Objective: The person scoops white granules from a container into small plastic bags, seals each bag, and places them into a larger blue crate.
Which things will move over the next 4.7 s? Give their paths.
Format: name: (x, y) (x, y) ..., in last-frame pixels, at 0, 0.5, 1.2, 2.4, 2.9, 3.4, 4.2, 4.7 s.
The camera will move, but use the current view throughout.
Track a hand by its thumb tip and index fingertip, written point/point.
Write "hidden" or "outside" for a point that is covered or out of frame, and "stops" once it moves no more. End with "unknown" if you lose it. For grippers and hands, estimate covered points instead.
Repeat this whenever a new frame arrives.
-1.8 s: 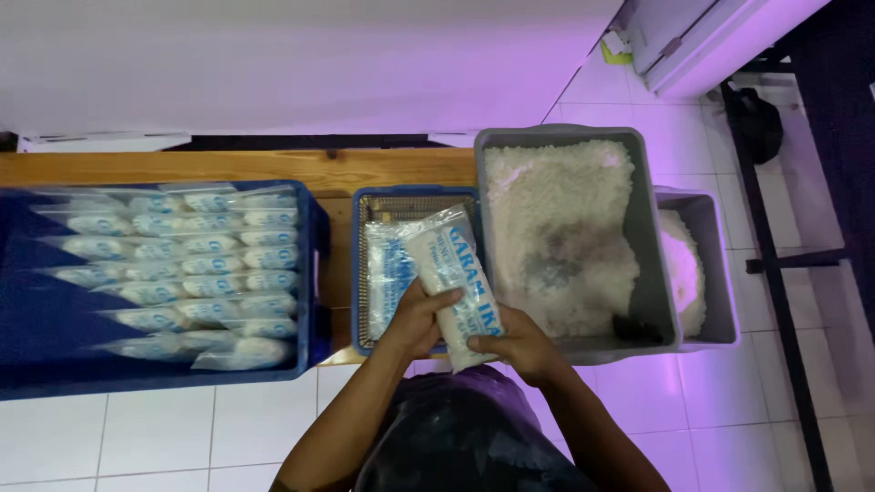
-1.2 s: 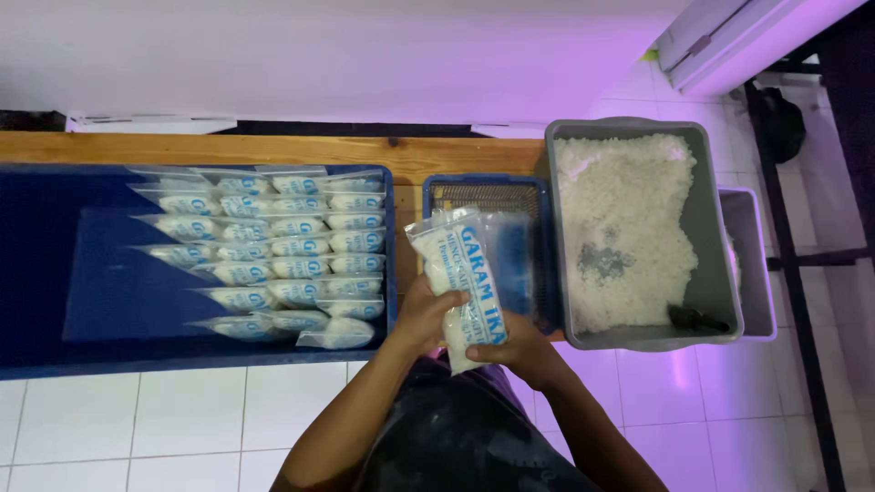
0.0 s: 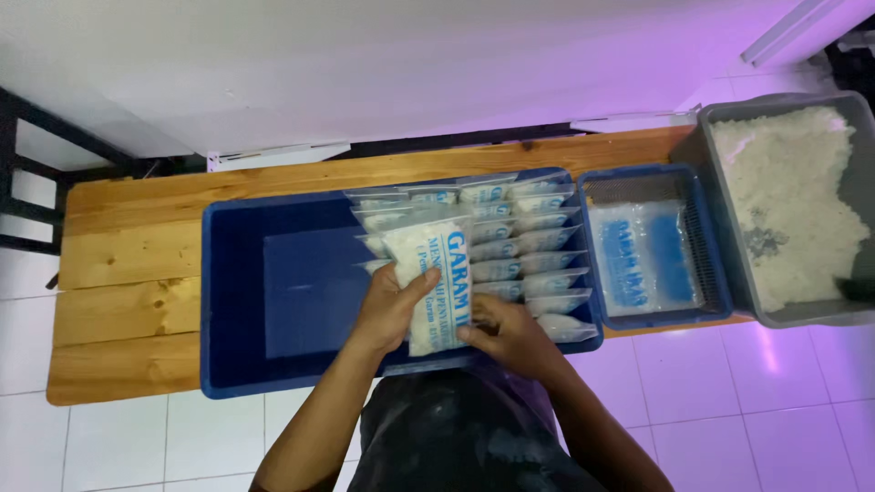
filled salt bag with blue lettering: (433, 286) (395, 280) (396, 287) stops
left hand: (441, 269)/(444, 264) (403, 292)/(406, 275) (401, 296)/(396, 273) (420, 299)/(399, 271) (410, 297)/(404, 283) (635, 290)/(631, 273) (649, 297)/(642, 289) (653, 299)/(644, 291)
right hand: (453, 332)/(452, 305) (409, 266)/(408, 242) (405, 274)/(410, 275) (406, 279)/(410, 273) (500, 272)/(501, 263) (626, 272)/(626, 269) (643, 277)/(656, 262) (649, 279)/(665, 253)

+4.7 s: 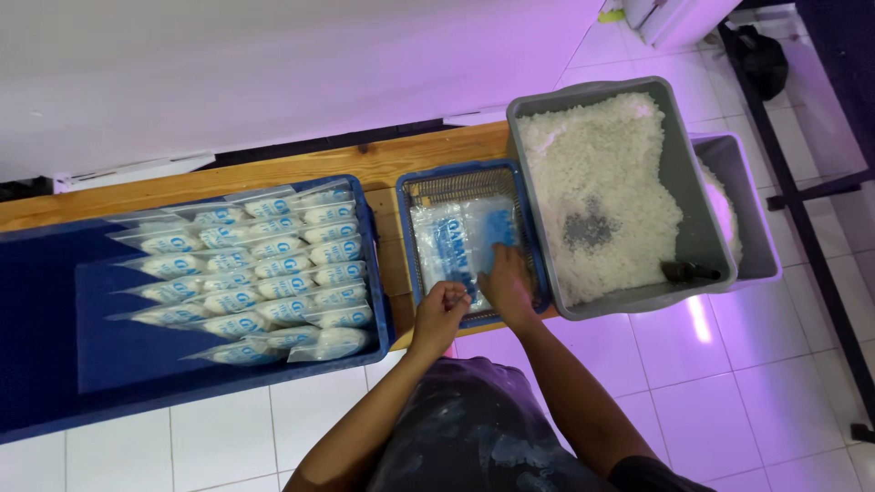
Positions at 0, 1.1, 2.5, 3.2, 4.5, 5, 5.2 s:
clear plastic bag with blue print: (498, 235) (601, 246) (629, 231) (620, 241) (653, 228) (667, 221) (666, 219)
small dark scoop: (685, 272) (685, 272) hidden (649, 263) (681, 196) (691, 193) (677, 204)
left hand: (470, 298)/(466, 290) (626, 290)/(590, 199) (638, 250)/(606, 201) (630, 248)/(588, 213) (670, 253)/(631, 196) (688, 245)/(650, 184) (688, 242)/(655, 181)
right hand: (481, 275)/(494, 248) (614, 259)/(606, 245) (682, 273)/(685, 272) (669, 260)/(667, 266) (725, 197)/(710, 188) (726, 181)/(721, 175) (705, 198)/(701, 189)

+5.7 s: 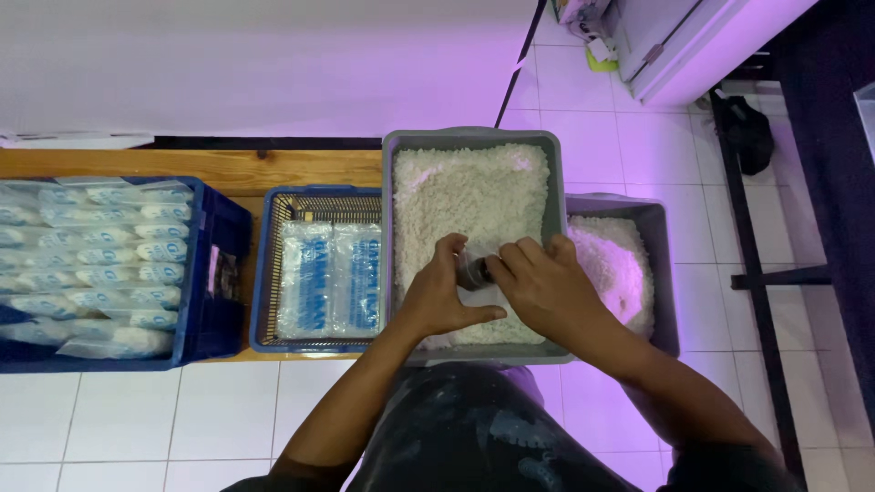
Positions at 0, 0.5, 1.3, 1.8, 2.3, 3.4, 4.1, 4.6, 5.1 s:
clear plastic bag with blue print: (472, 273) (457, 275) (457, 277) (452, 273) (420, 294) (447, 296) (433, 300) (442, 298) (434, 304)
small dark scoop: (480, 271) (464, 267) (464, 269) (466, 264) (512, 273) (484, 274) (443, 294) (450, 294) (440, 300)
left hand: (499, 320)/(465, 241) (483, 289)/(438, 240) (486, 295)/(453, 239) (472, 291)/(447, 236) (443, 321)/(414, 264) (464, 324)/(445, 260) (449, 321)/(443, 283) (443, 307)/(444, 303) (448, 336)/(431, 299)
right hand: (502, 269)/(498, 263) (489, 269)/(485, 260) (491, 264)/(483, 260) (495, 258)/(487, 250) (538, 271)/(528, 259) (521, 265)/(510, 260) (458, 285)/(465, 286) stops

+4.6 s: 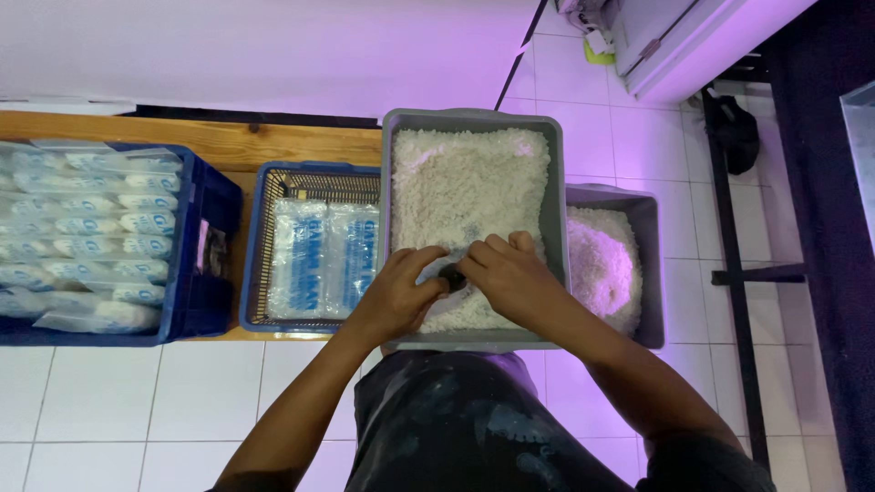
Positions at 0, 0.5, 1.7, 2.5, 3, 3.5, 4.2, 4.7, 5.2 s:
clear plastic bag with blue print: (443, 282) (435, 286) (419, 295) (436, 283) (424, 281) (425, 283) (432, 286) (420, 285) (422, 286)
small dark scoop: (453, 277) (442, 282) (463, 282) (446, 276) (519, 258) (471, 296) (447, 275) (484, 237) (463, 281)
left hand: (444, 290)/(445, 287) (449, 319)/(433, 282) (441, 316)/(416, 267) (448, 302)/(430, 248) (446, 299)/(421, 248) (442, 303)/(422, 255) (449, 308)/(427, 254) (442, 311)/(411, 257) (442, 311)/(415, 260)
right hand: (462, 267)/(475, 274) (464, 265)/(470, 273) (480, 279)/(475, 269) (478, 278)/(466, 271) (533, 252)/(542, 253) (489, 292)/(484, 284) (480, 280)/(469, 268) (516, 234)/(502, 226) (476, 274)/(472, 268)

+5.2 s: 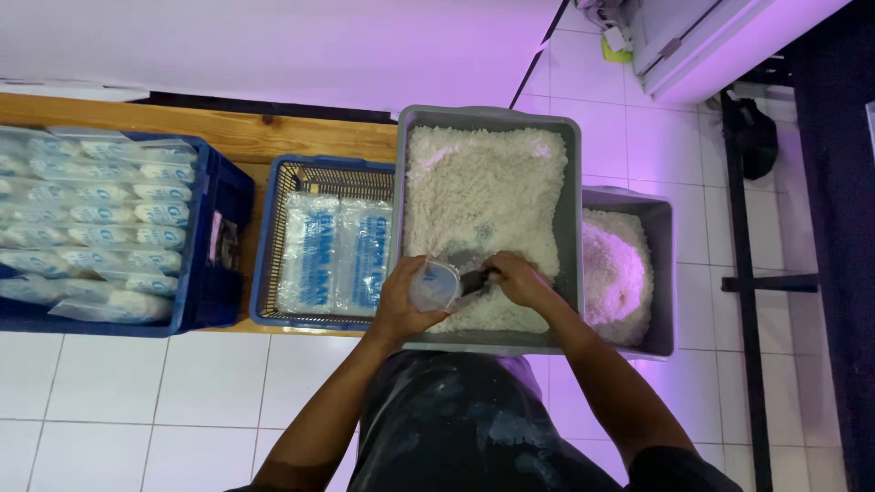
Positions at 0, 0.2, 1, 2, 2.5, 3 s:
small dark scoop: (473, 280) (489, 273) (484, 267) (495, 276) (470, 278) (507, 253)
right hand: (487, 274)/(483, 268) (514, 265)/(506, 258) (529, 261)/(514, 255) (521, 270)/(514, 261) (505, 279)/(494, 267) (532, 250)/(523, 242)

